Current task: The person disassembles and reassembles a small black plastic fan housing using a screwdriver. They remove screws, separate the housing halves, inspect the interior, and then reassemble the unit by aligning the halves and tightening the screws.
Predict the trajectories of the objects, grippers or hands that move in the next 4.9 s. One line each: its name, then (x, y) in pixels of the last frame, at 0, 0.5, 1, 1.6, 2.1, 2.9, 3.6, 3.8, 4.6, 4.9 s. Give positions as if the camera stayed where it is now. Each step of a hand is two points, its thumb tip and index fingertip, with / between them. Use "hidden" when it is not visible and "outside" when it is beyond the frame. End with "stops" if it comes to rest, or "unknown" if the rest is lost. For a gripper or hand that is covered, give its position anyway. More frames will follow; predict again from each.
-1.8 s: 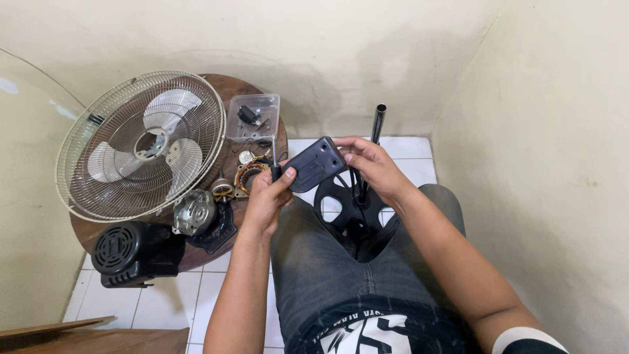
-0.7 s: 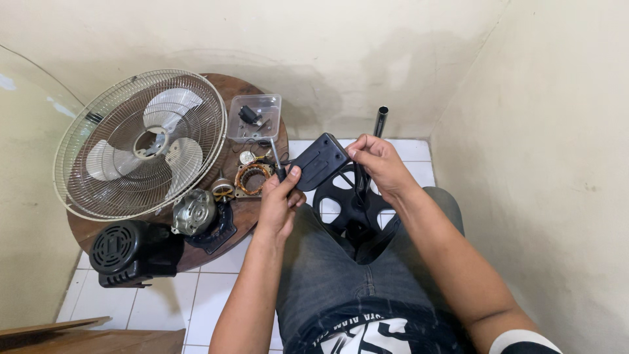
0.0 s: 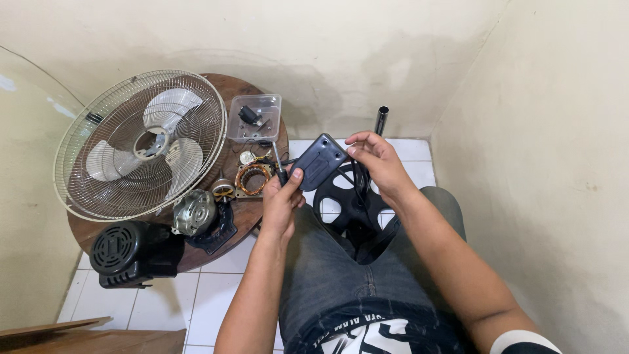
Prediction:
black plastic fan switch housing: (318, 162) (312, 159) (311, 159) (319, 160) (317, 158) (305, 145) (303, 144) (302, 143) stops
small black-handled screwdriver: (280, 169) (278, 173) (284, 178) (294, 179) (288, 179) (259, 167) (282, 173) (279, 167) (262, 146) (259, 145)
left hand: (298, 170)/(304, 168) (293, 170)/(296, 176) (300, 174)/(302, 173) (312, 177)/(312, 170) (309, 181)/(304, 172) (274, 166)/(275, 162) (294, 168)/(298, 176) (287, 165)/(289, 168) (265, 149)/(262, 143) (259, 154)/(255, 146)
right hand: (353, 151)/(349, 144) (342, 158)/(351, 137) (323, 168)/(331, 132) (323, 163)/(319, 129) (322, 164)/(323, 122) (311, 149)/(312, 110) (308, 148)/(302, 118) (306, 147)/(300, 119) stops

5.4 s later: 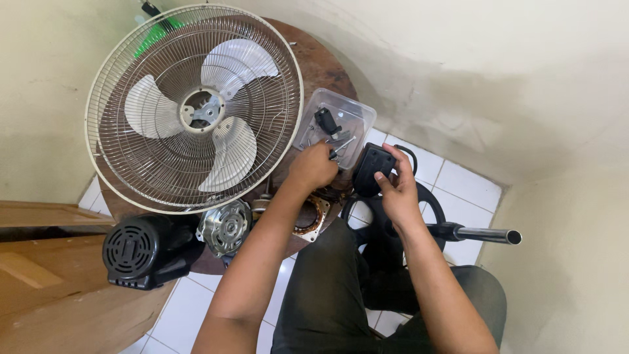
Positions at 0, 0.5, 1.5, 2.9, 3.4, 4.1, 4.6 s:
black plastic fan switch housing: (374, 170) (373, 170) (369, 169) (375, 172) (373, 181) (374, 192) (381, 179)
small black-handled screwdriver: (335, 151) (306, 116) (328, 144) (330, 133) (339, 167) (352, 176) (318, 140)
left hand: (328, 164)/(331, 154) (313, 130)/(320, 123) (321, 159)/(313, 135) (335, 142)/(338, 137) (350, 175)/(348, 163) (367, 186)/(362, 171) (330, 141)/(326, 136)
right hand: (375, 176)/(384, 146) (375, 175)/(383, 145) (370, 174)/(377, 146) (376, 176)/(384, 148) (375, 185)/(385, 157) (376, 197)/(385, 170) (384, 185)/(394, 158)

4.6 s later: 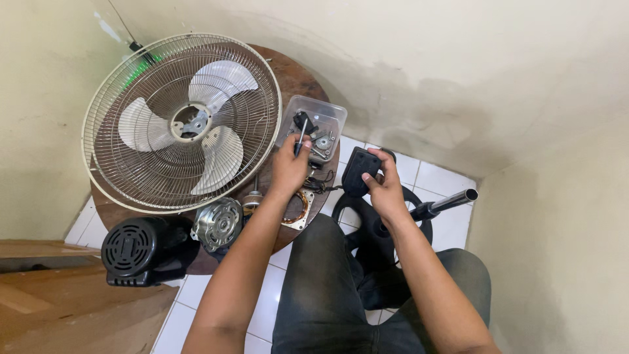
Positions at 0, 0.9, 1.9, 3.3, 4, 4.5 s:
black plastic fan switch housing: (360, 172) (356, 167) (360, 170) (380, 192) (394, 212) (394, 223)
small black-handled screwdriver: (300, 142) (310, 141) (309, 133) (382, 183) (362, 216) (379, 232)
left hand: (310, 141)/(306, 138) (311, 148)/(310, 146) (314, 147)/(304, 136) (373, 181)/(380, 171) (365, 222)/(361, 211) (379, 242)/(376, 228)
right hand: (363, 177)/(369, 152) (359, 171)/(364, 148) (364, 172)/(370, 148) (376, 193)/(391, 162) (393, 216)/(407, 187) (391, 228)/(407, 201)

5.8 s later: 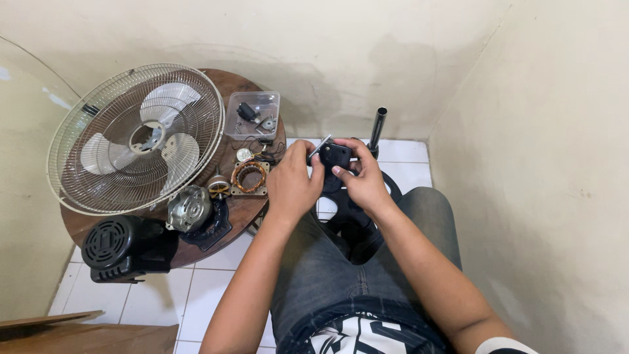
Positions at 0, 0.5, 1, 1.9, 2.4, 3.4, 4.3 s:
black plastic fan switch housing: (334, 167) (333, 169) (328, 167) (333, 135) (333, 141) (345, 151) (348, 154)
small black-handled screwdriver: (312, 154) (324, 156) (310, 156) (256, 132) (251, 130) (322, 170) (323, 179)
left hand: (318, 156)/(311, 149) (320, 158)/(324, 147) (313, 149)/(308, 141) (254, 137)/(252, 132) (254, 134)/(250, 132) (321, 173)/(321, 171) (325, 181)/(327, 177)
right hand: (332, 171)/(334, 141) (331, 174)/(332, 144) (327, 171)/(328, 143) (335, 138)/(338, 115) (336, 145)/(338, 122) (348, 154)/(352, 128) (351, 155)/(353, 131)

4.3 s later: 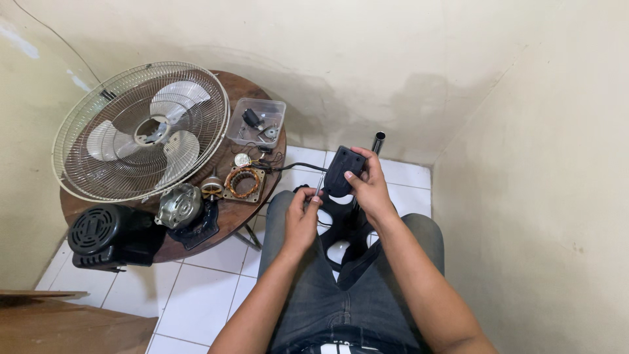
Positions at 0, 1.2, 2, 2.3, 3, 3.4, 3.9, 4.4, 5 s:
black plastic fan switch housing: (344, 172) (338, 184) (329, 187) (332, 187) (319, 189) (322, 187) (318, 183) (265, 169) (260, 172)
small black-handled screwdriver: (316, 194) (318, 186) (310, 184) (309, 184) (294, 178) (298, 174) (295, 171) (235, 155) (230, 158)
left hand: (318, 196)/(321, 192) (333, 188)/(321, 163) (325, 186)/(317, 165) (327, 188)/(319, 167) (316, 179)/(309, 170) (318, 176)/(313, 167) (314, 171)/(310, 164) (255, 154)/(255, 145) (246, 157)/(251, 152)
right hand: (347, 174)/(352, 150) (345, 181)/(340, 159) (338, 182)/(344, 156) (338, 181)/(346, 155) (326, 181)/(333, 153) (329, 182)/(336, 157) (325, 177)/(334, 150) (310, 177)/(317, 158) (307, 177)/(307, 174)

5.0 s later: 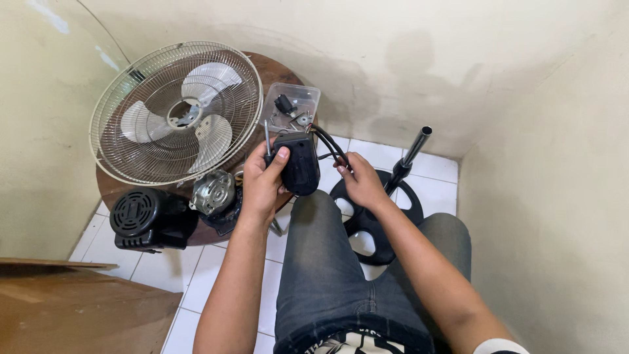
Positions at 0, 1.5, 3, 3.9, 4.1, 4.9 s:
black plastic fan switch housing: (298, 163) (364, 152) (364, 159) (352, 172) (340, 171) (304, 165)
small black-handled screwdriver: (268, 148) (335, 138) (334, 141) (330, 155) (317, 156) (282, 157)
left hand: (285, 148)/(288, 142) (357, 137)/(356, 136) (355, 141)/(353, 141) (347, 155)/(350, 153) (336, 154)/(335, 151) (300, 157)/(286, 146)
right hand: (340, 168)/(339, 165) (420, 127)/(418, 114) (412, 133)/(406, 138) (375, 155)/(363, 158) (362, 156)/(350, 156) (314, 160)/(309, 158)

